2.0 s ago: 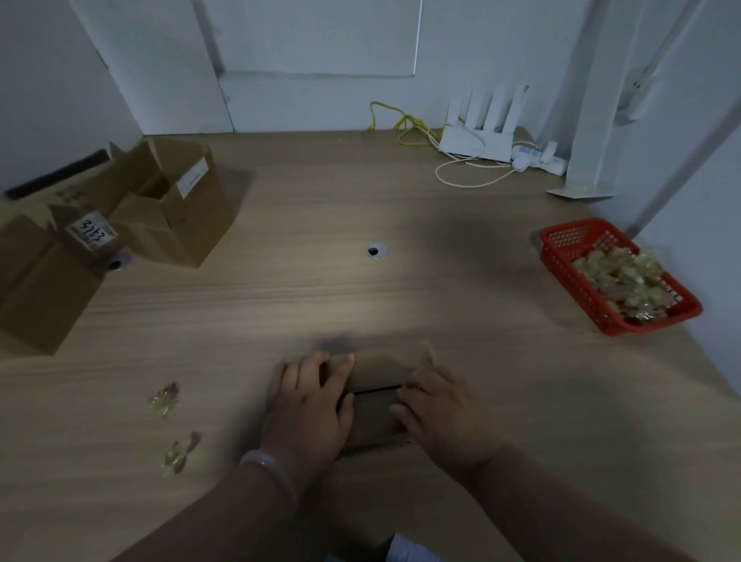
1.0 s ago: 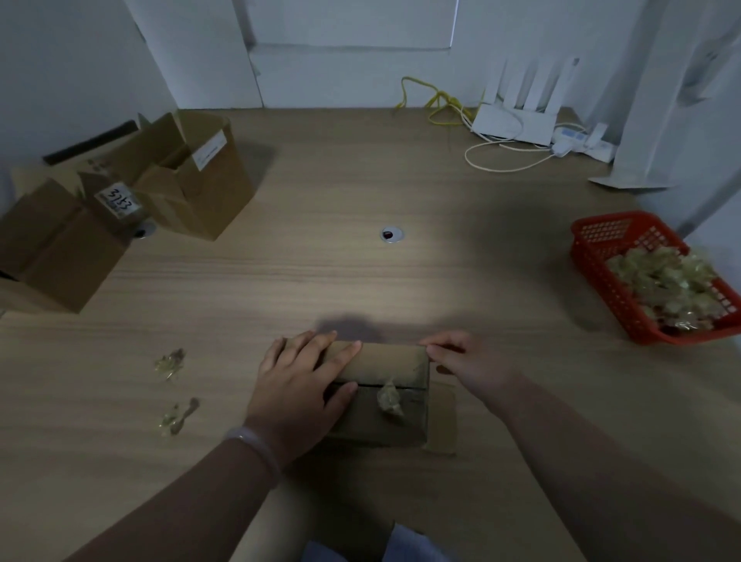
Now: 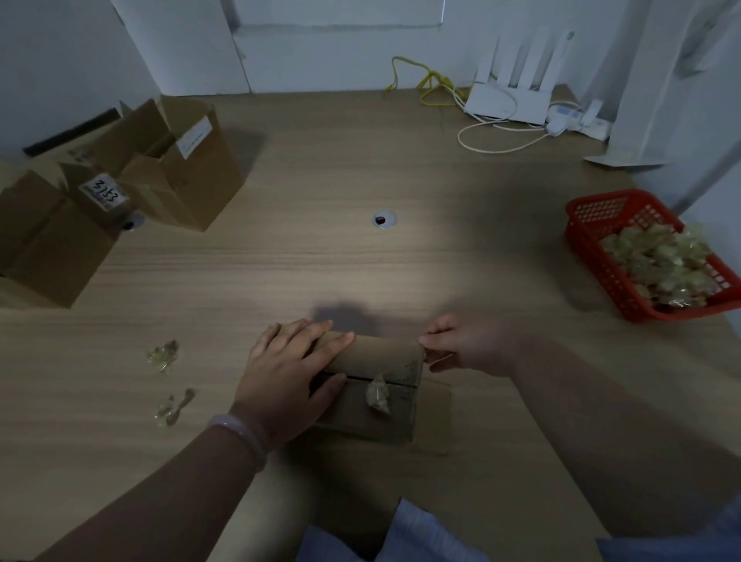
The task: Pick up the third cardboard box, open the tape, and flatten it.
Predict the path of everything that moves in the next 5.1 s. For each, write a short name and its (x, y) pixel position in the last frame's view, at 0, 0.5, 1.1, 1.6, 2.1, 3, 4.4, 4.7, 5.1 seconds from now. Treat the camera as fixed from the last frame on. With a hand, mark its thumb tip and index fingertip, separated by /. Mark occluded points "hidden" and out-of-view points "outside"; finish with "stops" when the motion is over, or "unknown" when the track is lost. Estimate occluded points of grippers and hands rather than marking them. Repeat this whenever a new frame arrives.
small cardboard box with torn label and logo: (361, 385) (363, 380) (367, 374) (367, 370) (365, 369) (372, 355) stops
crumpled piece of clear tape: (379, 395) (381, 390) (386, 382) (385, 380) (382, 381) (391, 358) stops
left hand: (341, 375)/(345, 334) (345, 371)/(346, 330) (347, 364)/(347, 325) (348, 362)/(346, 322) (349, 361)/(346, 322) (355, 344)/(347, 306) (357, 346)/(347, 308) stops
right hand: (417, 342)/(418, 347) (432, 334)/(433, 347) (434, 341)/(425, 333) (428, 349)/(428, 349) (433, 359)/(435, 365) (430, 381)/(434, 384) (432, 374)/(438, 381) (447, 350)/(443, 361) (441, 335)/(460, 324)

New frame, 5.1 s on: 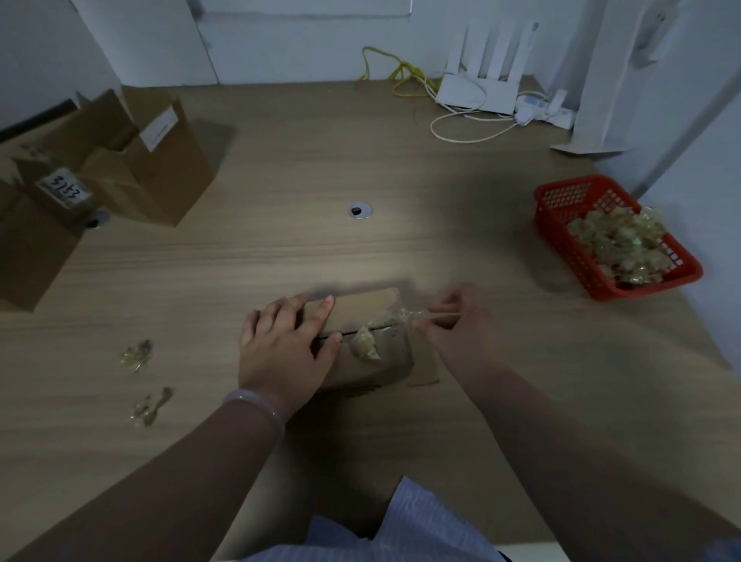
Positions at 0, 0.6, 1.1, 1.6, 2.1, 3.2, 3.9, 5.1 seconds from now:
small cardboard box with torn label and logo: (351, 342) (350, 339) (346, 339) (348, 339) (350, 338) (351, 339) (353, 338) (303, 351)
crumpled piece of clear tape: (368, 342) (366, 343) (365, 337) (409, 312) hidden hidden hidden (289, 308)
left hand: (335, 336)/(325, 301) (333, 334)/(323, 302) (329, 329)/(324, 300) (327, 329)/(322, 300) (329, 331)/(324, 303) (331, 331)/(325, 302) (332, 332)/(324, 303) (280, 323)/(269, 300)
right hand: (417, 319)/(434, 306) (406, 318)/(407, 317) (365, 343)/(375, 317) (409, 306)/(412, 309) (390, 325)/(388, 323) (417, 333)/(410, 331) (407, 330)/(406, 330) (319, 306)/(309, 285)

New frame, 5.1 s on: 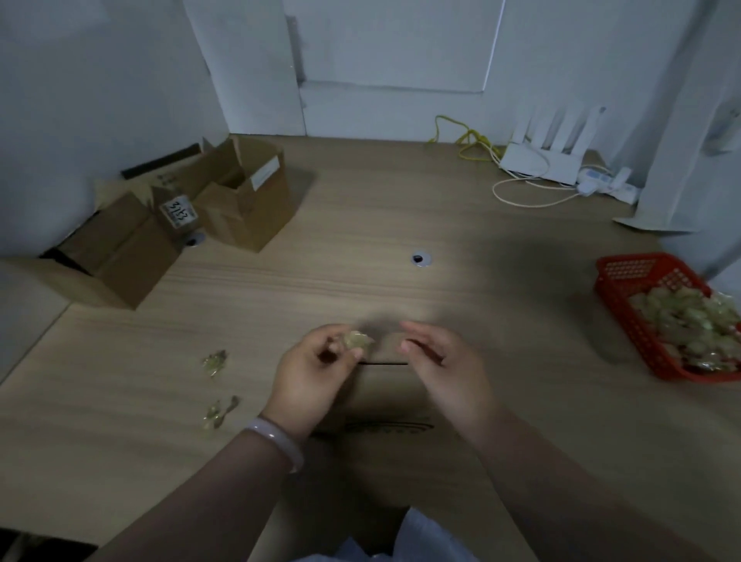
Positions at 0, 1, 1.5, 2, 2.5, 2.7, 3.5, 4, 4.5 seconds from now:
small cardboard box with torn label and logo: (382, 382) (384, 392) (385, 373) (403, 347) (413, 403) (412, 410) stops
crumpled piece of clear tape: (357, 341) (246, 384) stops
left hand: (358, 354)/(354, 332) (323, 392)/(320, 418) (364, 399)/(336, 324) (336, 374)/(323, 299) (332, 464)/(375, 415) (371, 457)/(375, 409) (398, 404)/(395, 371) (393, 438)/(389, 388) (386, 427)/(380, 383)
right hand: (400, 344)/(394, 325) (455, 391)/(449, 411) (397, 397)/(448, 339) (474, 364)/(475, 326) (482, 436)/(505, 431) (481, 455)/(508, 437) (413, 410)/(432, 369) (427, 430)/(452, 387) (440, 425)/(462, 390)

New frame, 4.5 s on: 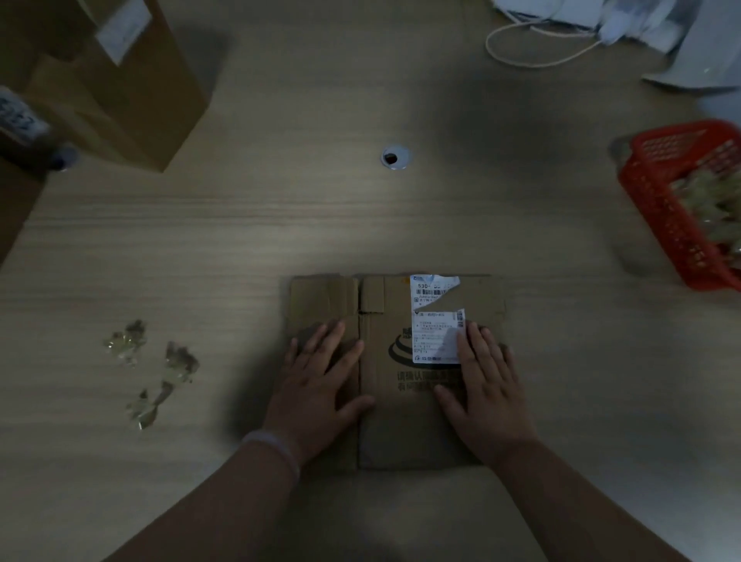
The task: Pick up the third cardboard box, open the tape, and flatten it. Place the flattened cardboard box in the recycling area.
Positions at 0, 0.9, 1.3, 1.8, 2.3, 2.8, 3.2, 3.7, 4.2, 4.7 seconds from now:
small cardboard box with torn label and logo: (398, 372) (421, 415) (570, 532) outside hidden hidden hidden hidden outside outside
left hand: (371, 396)/(358, 339) (338, 444)/(297, 410) (428, 481)/(406, 438) outside unknown
right hand: (438, 384)/(462, 334) (511, 443)/(538, 428) outside unknown

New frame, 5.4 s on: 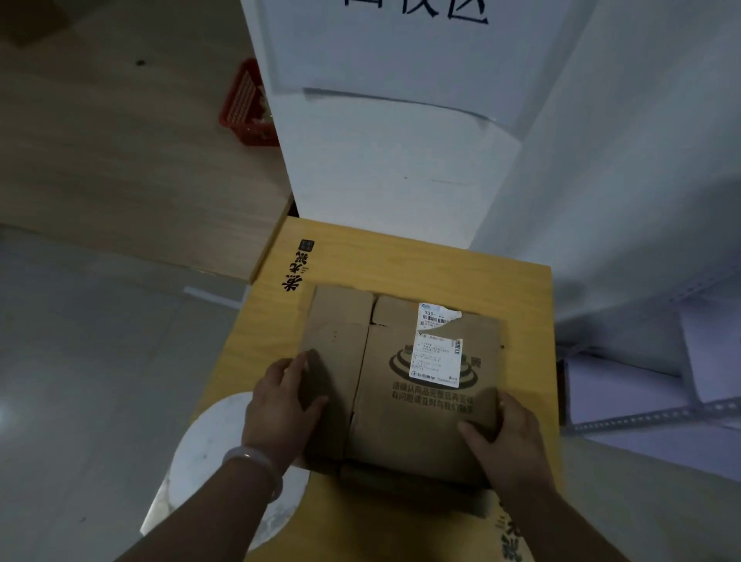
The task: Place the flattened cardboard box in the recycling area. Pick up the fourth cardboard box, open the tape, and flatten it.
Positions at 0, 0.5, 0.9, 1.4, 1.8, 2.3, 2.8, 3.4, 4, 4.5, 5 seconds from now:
left hand: (325, 397)/(301, 352) (264, 420)/(238, 369) outside outside outside outside outside outside outside outside outside
right hand: (461, 422)/(500, 389) (334, 404)/(352, 329) outside outside outside outside outside outside outside outside outside

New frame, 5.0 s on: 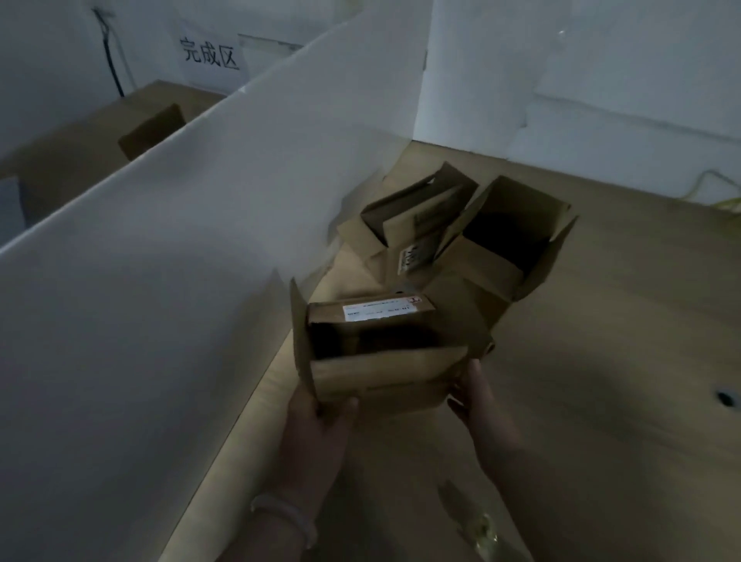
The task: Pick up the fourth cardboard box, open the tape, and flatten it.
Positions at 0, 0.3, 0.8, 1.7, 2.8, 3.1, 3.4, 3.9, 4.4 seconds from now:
brown cardboard box with printed tape: (388, 348) (502, 383) outside outside outside outside outside outside outside
left hand: (355, 399)/(341, 375) (459, 451)/(439, 410) outside outside outside outside outside outside outside
right hand: (468, 361)/(447, 360) (584, 454)/(594, 426) outside outside outside outside outside outside outside

